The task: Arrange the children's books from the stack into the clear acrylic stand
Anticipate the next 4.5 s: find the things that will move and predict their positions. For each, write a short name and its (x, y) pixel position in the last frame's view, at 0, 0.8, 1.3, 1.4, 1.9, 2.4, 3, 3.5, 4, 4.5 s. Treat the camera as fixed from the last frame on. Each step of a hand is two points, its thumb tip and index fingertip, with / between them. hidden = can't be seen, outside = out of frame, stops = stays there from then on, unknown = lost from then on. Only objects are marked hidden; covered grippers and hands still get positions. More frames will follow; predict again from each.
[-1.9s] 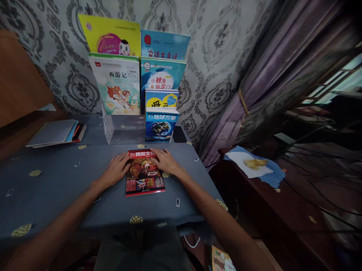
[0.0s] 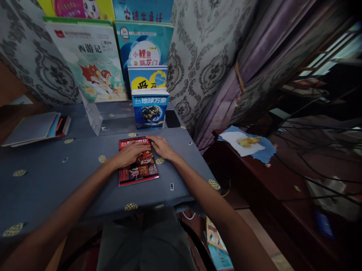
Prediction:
left hand: (137, 152)/(152, 151) (142, 170)/(157, 168) (136, 180)/(160, 178) (136, 181)/(157, 178) (120, 179)/(127, 172) (117, 182)/(123, 171) (121, 188)/(132, 180) (132, 188)/(139, 180) (126, 158)/(126, 150) (122, 147)/(122, 143)
right hand: (152, 143)/(144, 137) (147, 146)/(143, 139) (145, 151)/(143, 143) (145, 155)/(143, 145) (151, 173)/(148, 160) (117, 210)/(115, 188) (147, 198)/(143, 183) (152, 184)/(147, 178) (140, 152)/(139, 145) (141, 149)/(140, 141)

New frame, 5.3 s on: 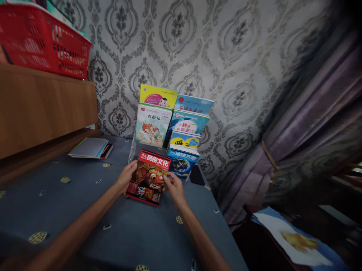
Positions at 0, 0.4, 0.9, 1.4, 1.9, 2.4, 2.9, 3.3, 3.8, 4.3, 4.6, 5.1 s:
red folk culture book: (148, 178) (144, 171) (142, 167) (142, 160) (149, 146) (149, 149) (149, 142) stops
left hand: (140, 163)/(142, 162) (130, 161)/(136, 162) (131, 155)/(132, 160) unknown
right hand: (162, 176)/(161, 175) (158, 179)/(153, 176) (155, 169)/(151, 168) (152, 159)/(151, 163) (161, 151)/(158, 153) (160, 155)/(157, 157) (161, 149)/(157, 148) (163, 148)/(159, 147) (161, 144)/(160, 137) unknown

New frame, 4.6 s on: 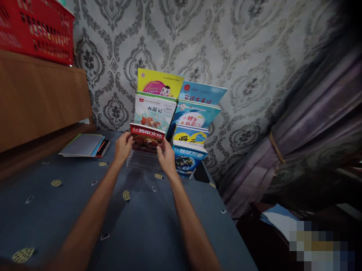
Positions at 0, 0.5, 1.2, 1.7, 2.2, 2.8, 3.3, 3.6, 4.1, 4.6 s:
right hand: (158, 146)/(161, 134) (156, 148)/(159, 136) (157, 147)/(156, 138) (155, 148)/(156, 138) (155, 148)/(156, 138) (158, 148)/(156, 138) (158, 146)/(157, 139) (158, 148)/(156, 140) (158, 148)/(156, 142) (158, 148)/(155, 145)

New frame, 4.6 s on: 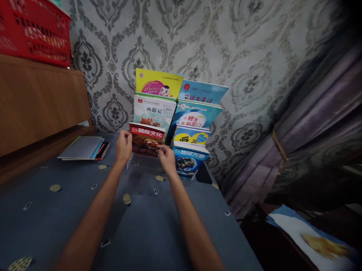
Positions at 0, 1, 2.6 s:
left hand: (130, 134)/(130, 136) (128, 131)/(127, 129) (90, 158)/(86, 160)
right hand: (159, 150)/(155, 146) (159, 150)/(155, 147) (151, 198)/(144, 196)

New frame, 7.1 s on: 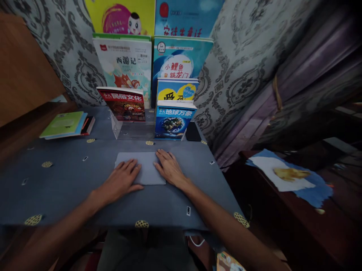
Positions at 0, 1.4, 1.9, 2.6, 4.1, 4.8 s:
grey notebook: (140, 168) (145, 163) (148, 168) stops
left hand: (142, 186)/(141, 167) (131, 152)/(128, 159) (132, 154)/(129, 157) (140, 153)/(142, 153) (139, 153)/(143, 150) (137, 156)/(146, 152)
right hand: (154, 162)/(154, 153) (158, 156)/(154, 159) (155, 160)/(157, 154) (159, 154)/(156, 153) stops

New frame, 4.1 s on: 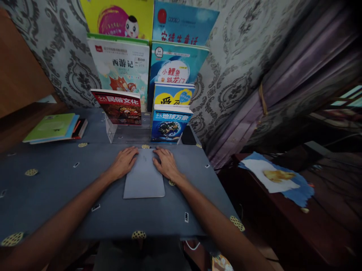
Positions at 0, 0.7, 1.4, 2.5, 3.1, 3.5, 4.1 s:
left hand: (135, 157)/(139, 154) (133, 160)/(142, 156) (146, 173)/(158, 173) (128, 155)/(135, 150) stops
right hand: (154, 159)/(153, 151) (154, 158)/(152, 151) (158, 156)/(154, 150) (158, 157)/(154, 151) (138, 163)/(138, 153) (157, 161)/(154, 153) (130, 204)/(119, 200)

